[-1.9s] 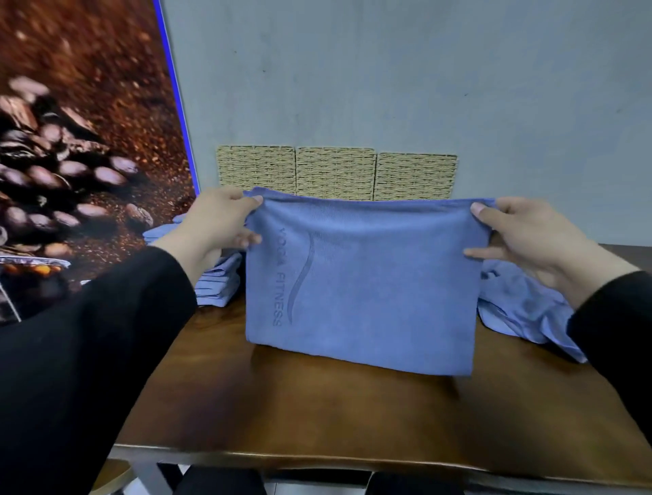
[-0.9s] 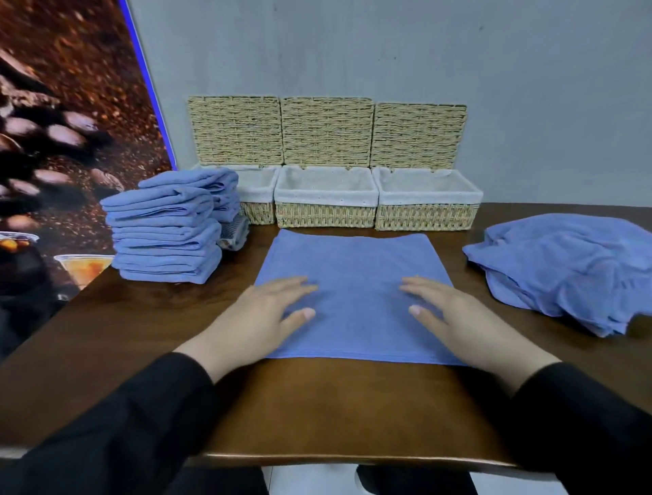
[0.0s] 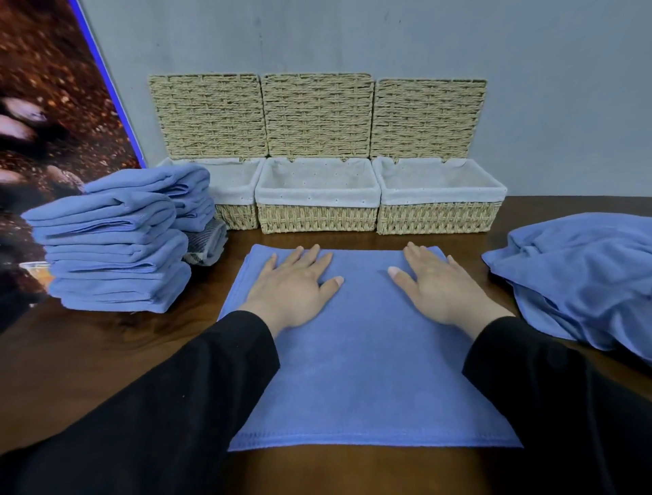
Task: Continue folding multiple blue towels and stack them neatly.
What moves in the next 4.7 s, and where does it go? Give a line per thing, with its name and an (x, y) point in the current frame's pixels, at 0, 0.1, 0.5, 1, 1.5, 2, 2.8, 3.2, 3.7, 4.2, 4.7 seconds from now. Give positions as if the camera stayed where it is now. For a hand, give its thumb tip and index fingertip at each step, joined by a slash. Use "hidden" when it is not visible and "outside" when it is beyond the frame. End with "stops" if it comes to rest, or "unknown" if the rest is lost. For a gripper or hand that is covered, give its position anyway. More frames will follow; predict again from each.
blue yoga fitness towel: (365, 345) (367, 346) (348, 320) (343, 324) (353, 338) (362, 327) (338, 343) (348, 331) (344, 330) (346, 296) (352, 308)
left hand: (339, 278)/(329, 250) (338, 274)/(327, 250) (369, 362)/(360, 356) (320, 400)/(330, 387) (212, 355)/(216, 367) (246, 262)/(241, 258) (319, 299)/(283, 316) (318, 316)/(328, 294) (308, 351)/(322, 317) (312, 385)/(322, 324) (308, 284)/(315, 288)
right hand: (394, 269)/(407, 247) (397, 269)/(411, 246) (372, 435)/(372, 410) (428, 392)/(417, 387) (503, 352)/(485, 357) (471, 277)/(496, 298) (366, 298)/(366, 295) (367, 293)/(354, 274) (395, 391)/(363, 358) (387, 314)/(387, 331) (395, 286)/(382, 290)

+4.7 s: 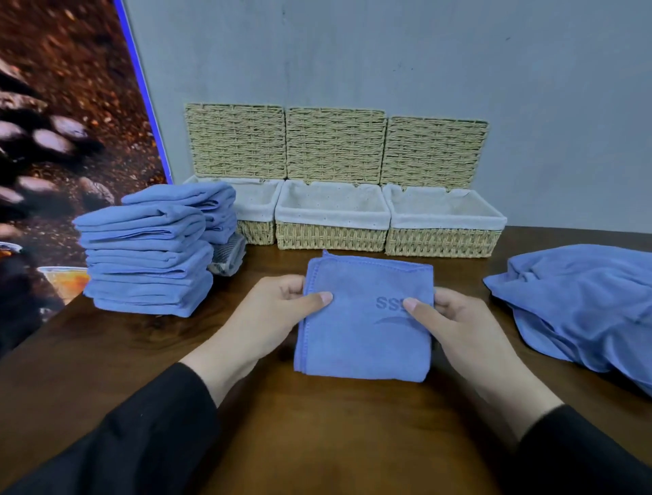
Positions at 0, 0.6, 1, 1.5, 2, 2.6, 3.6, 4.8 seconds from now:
blue yoga fitness towel: (367, 318) (355, 318) (355, 318) (355, 307) (350, 314) (351, 314) (280, 311) (127, 324)
left hand: (327, 295)/(333, 299) (335, 288)/(338, 273) (338, 312)/(335, 278) (338, 347)/(340, 316) (321, 298)/(313, 306) (338, 328)/(338, 291) (242, 299)/(226, 258) (88, 318)/(111, 308)
right hand: (407, 300)/(395, 303) (375, 298)/(362, 274) (380, 309)/(364, 286) (380, 334)/(377, 324) (382, 307)/(389, 289) (374, 305)/(362, 287) (319, 295)/(329, 264) (153, 320)/(155, 311)

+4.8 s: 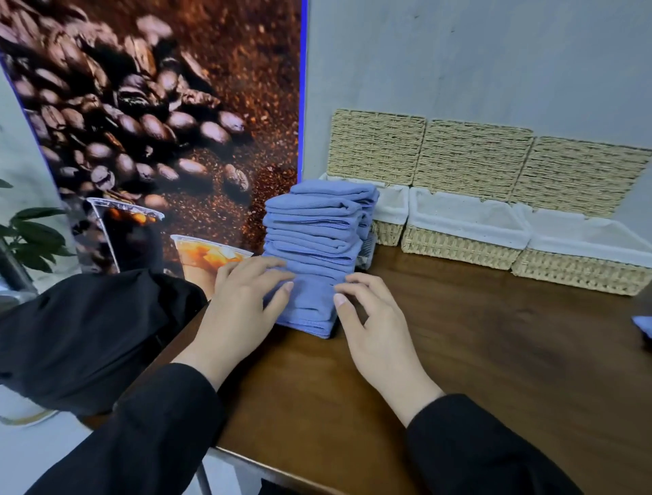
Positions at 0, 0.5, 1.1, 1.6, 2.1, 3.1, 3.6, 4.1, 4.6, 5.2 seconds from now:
blue yoga fitness towel: (644, 325) (644, 325) outside outside outside outside outside outside (626, 345) outside
left hand: (286, 285)/(292, 280) (561, 339)/(561, 307) (623, 354)/(613, 326) outside/(621, 293) (491, 269)/(506, 262) (492, 278)/(485, 301) (529, 310)/(540, 265) (534, 303)/(525, 299) (480, 246)/(490, 259) (450, 187)/(487, 190)
right hand: (339, 297)/(332, 289) (599, 331)/(586, 324) outside outside (525, 281)/(512, 251) (553, 291)/(545, 307) (558, 287)/(563, 307) (552, 290)/(548, 313) outside outside

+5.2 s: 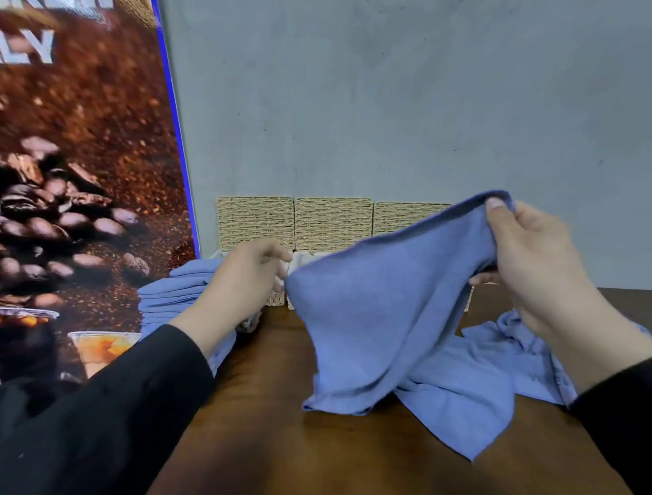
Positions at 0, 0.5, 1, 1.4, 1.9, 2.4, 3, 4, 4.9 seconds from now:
blue yoga fitness towel: (402, 322) (426, 381) (401, 359) (373, 319) (370, 345) (353, 356) (348, 341) (348, 329) (366, 373)
left hand: (262, 262)/(286, 261) (420, 330)/(414, 292) (294, 303)/(291, 320) (286, 201)/(291, 204) (375, 380)/(373, 368) (288, 334)/(303, 317) (341, 354)/(340, 345) (320, 363)/(306, 353) (298, 361)/(279, 373)
right hand: (493, 199)/(468, 219) (416, 252)/(431, 287) (456, 262)/(472, 298) (430, 221)/(427, 228) (387, 352)/(387, 342) (407, 307)/(405, 296) (382, 416)/(379, 392) (415, 362)/(399, 344) (449, 380)/(466, 399)

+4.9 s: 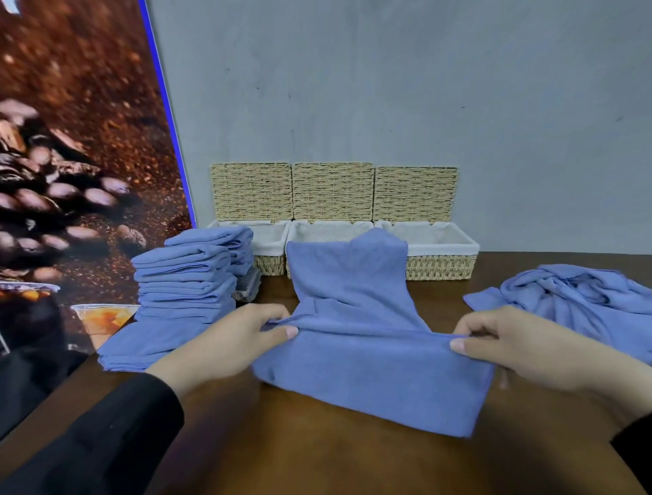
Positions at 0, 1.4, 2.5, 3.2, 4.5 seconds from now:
blue yoga fitness towel: (367, 337) (357, 346) (351, 325) (358, 336) (360, 326)
left hand: (298, 327)/(278, 338) (324, 340)/(310, 354) (336, 281)/(332, 258) (353, 312)/(347, 295) (292, 284)/(307, 267)
right hand: (452, 343)/(469, 360) (397, 358)/(393, 359) (376, 292)/(352, 272) (376, 305)/(392, 310) (425, 283)/(429, 271)

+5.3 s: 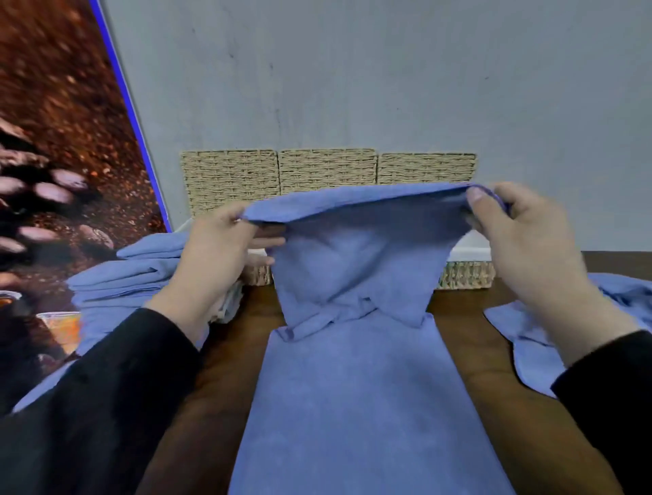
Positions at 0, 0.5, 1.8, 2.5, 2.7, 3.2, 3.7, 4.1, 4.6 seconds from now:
blue yoga fitness towel: (362, 332) (364, 423) (351, 411) (332, 417) (338, 405) (323, 403) (351, 397) (368, 358) (377, 258)
left hand: (259, 217)/(275, 212) (253, 429)/(284, 429) outside/(365, 447) (297, 449)/(293, 488) (285, 451)/(303, 469) (233, 436)/(265, 432) (188, 318)/(212, 347) (207, 251)/(194, 276) (206, 206)/(224, 214)
right hand: (470, 191)/(462, 215) (453, 463)/(438, 466) (461, 484)/(462, 494) (435, 419)/(432, 407) (465, 405)/(452, 379) (495, 374)/(497, 364) (573, 361)/(545, 389) (563, 258)/(593, 249) (583, 200)/(574, 208)

